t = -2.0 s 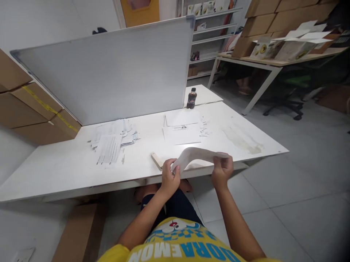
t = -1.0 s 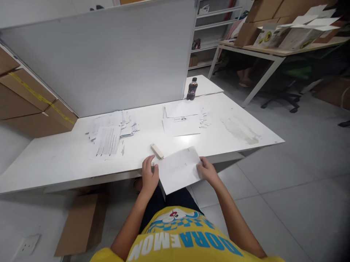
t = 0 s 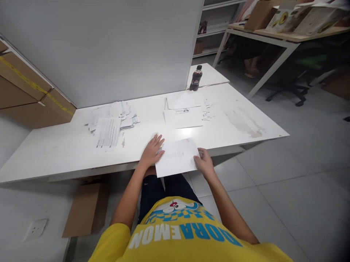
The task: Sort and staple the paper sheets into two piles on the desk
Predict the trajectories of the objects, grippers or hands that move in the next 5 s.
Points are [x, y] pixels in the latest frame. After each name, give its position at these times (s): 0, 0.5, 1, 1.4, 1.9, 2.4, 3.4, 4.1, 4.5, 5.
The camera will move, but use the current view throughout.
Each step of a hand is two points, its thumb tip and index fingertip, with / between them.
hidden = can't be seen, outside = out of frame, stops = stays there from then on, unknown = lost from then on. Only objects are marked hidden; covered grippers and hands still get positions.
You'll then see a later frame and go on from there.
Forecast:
faintly marked white paper set: [177, 157] [176, 156] [205, 93] [185, 102] stops
text-printed paper set: [107, 133] [107, 133] [107, 133] [107, 133] [108, 133] [129, 155] [184, 166] [197, 162] [188, 153] [194, 152]
left hand: [163, 151]/[165, 139] [162, 150]/[165, 141] [165, 152]/[160, 136] [165, 154]/[158, 135] [132, 137]/[126, 130] [124, 169]/[130, 163] [118, 119]/[120, 118] [131, 138]/[132, 137] [188, 170]/[193, 167] [192, 176]/[201, 172]
right hand: [195, 156]/[196, 149] [194, 154]/[194, 147] [220, 99]/[224, 92] [202, 103]/[207, 99] [204, 147]/[207, 140] [168, 177]/[165, 171] [197, 169]/[196, 165] [207, 167]/[207, 162] [207, 160]/[191, 156] [201, 164]/[197, 156]

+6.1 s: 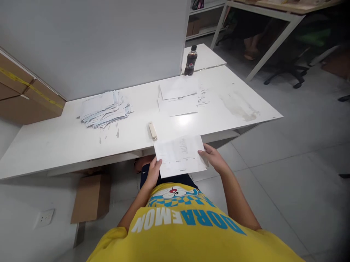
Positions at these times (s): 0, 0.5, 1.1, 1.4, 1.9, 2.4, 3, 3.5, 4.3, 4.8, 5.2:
text-printed paper set: [180, 156] [179, 151] [179, 147] [182, 149] [181, 146] [178, 153] [197, 95] [181, 84] [177, 91] stops
paper set with a few printed lines: hidden hidden hidden hidden hidden hidden hidden hidden [102, 109] [106, 117] [131, 143]
left hand: [163, 159]/[164, 154] [159, 154]/[160, 159] [161, 149]/[161, 155] [161, 150]/[162, 154] [159, 146]/[158, 153] [157, 150]/[159, 154] [143, 126]/[146, 129] [129, 131]/[127, 127] [106, 111]/[108, 110] [102, 126]/[105, 127] [116, 158]/[122, 163]
right hand: [198, 150]/[195, 144] [193, 143]/[194, 143] [194, 135]/[196, 134] [167, 137]/[162, 132] [160, 140]/[154, 141] [162, 145]/[153, 139] [217, 100]/[221, 83] [174, 93]/[171, 93] [183, 134]/[182, 127] [183, 135]/[183, 128] [167, 157]/[160, 155]

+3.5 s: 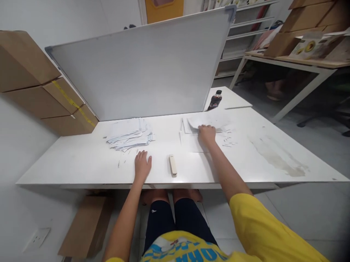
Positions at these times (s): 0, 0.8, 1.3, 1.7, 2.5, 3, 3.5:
paper set with a few printed lines: hidden [129, 131] [132, 141] [152, 176] [189, 200] [193, 191] [195, 189]
left hand: [150, 157]/[148, 152] [133, 133]/[134, 132] [127, 148]/[129, 150] [136, 188]/[139, 195] [165, 209]/[165, 212] [172, 205]/[171, 204] [179, 204]/[179, 202]
right hand: [201, 128]/[197, 127] [208, 174]/[207, 164] [209, 175]/[208, 166] [192, 203]/[182, 196] [206, 206]/[205, 207] [211, 198]/[209, 193] [216, 193]/[215, 188]

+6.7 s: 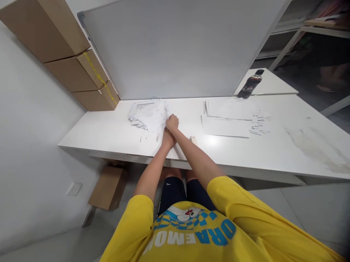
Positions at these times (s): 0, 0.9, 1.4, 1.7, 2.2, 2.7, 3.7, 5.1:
table-printed paper set: [157, 119] [207, 170] [214, 181] [211, 178] [209, 178] [198, 158] [226, 151] [224, 168]
right hand: [170, 121]/[169, 118] [231, 174]/[232, 173] [238, 180]/[236, 177] [236, 176]/[233, 173] [234, 175]/[229, 172] [219, 172]/[208, 161] [246, 155]/[249, 151] [231, 167]/[228, 154]

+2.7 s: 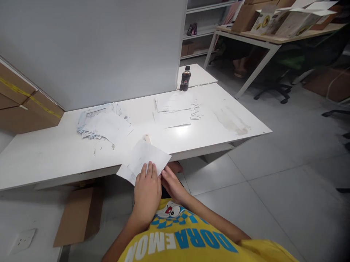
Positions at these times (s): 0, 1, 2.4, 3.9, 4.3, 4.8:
table-printed paper set: [144, 162] [170, 147] [174, 161] hidden [169, 103] [174, 103]
white paper set with scribble: hidden hidden hidden [107, 125] [107, 125] [119, 133]
left hand: [160, 176]/[157, 164] [150, 155]/[150, 150] [156, 162]/[155, 169] [126, 139]/[119, 133] [126, 140]/[122, 136] [126, 142]/[127, 139]
right hand: [162, 170]/[155, 161] [184, 145]/[186, 141] [176, 159]/[172, 149] unknown

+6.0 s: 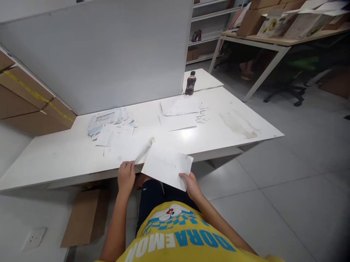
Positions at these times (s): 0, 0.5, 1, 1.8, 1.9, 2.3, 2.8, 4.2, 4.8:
white paper set with scribble: [167, 166] [170, 155] [199, 142] [183, 159] [176, 173] [175, 168] [182, 161] hidden [177, 108]
left hand: [131, 164]/[134, 162] [179, 178]/[183, 174] [173, 150]/[161, 135] [167, 166]/[167, 164] [160, 176]/[161, 174] [158, 170]/[161, 170] [165, 165]/[166, 167] [130, 144]/[122, 140] [130, 144]/[123, 140]
right hand: [180, 173]/[179, 168] [180, 169]/[175, 164] [213, 139]/[213, 135] [201, 157]/[199, 156] [197, 167]/[195, 164] [194, 166]/[193, 158] [169, 158]/[159, 147] unknown

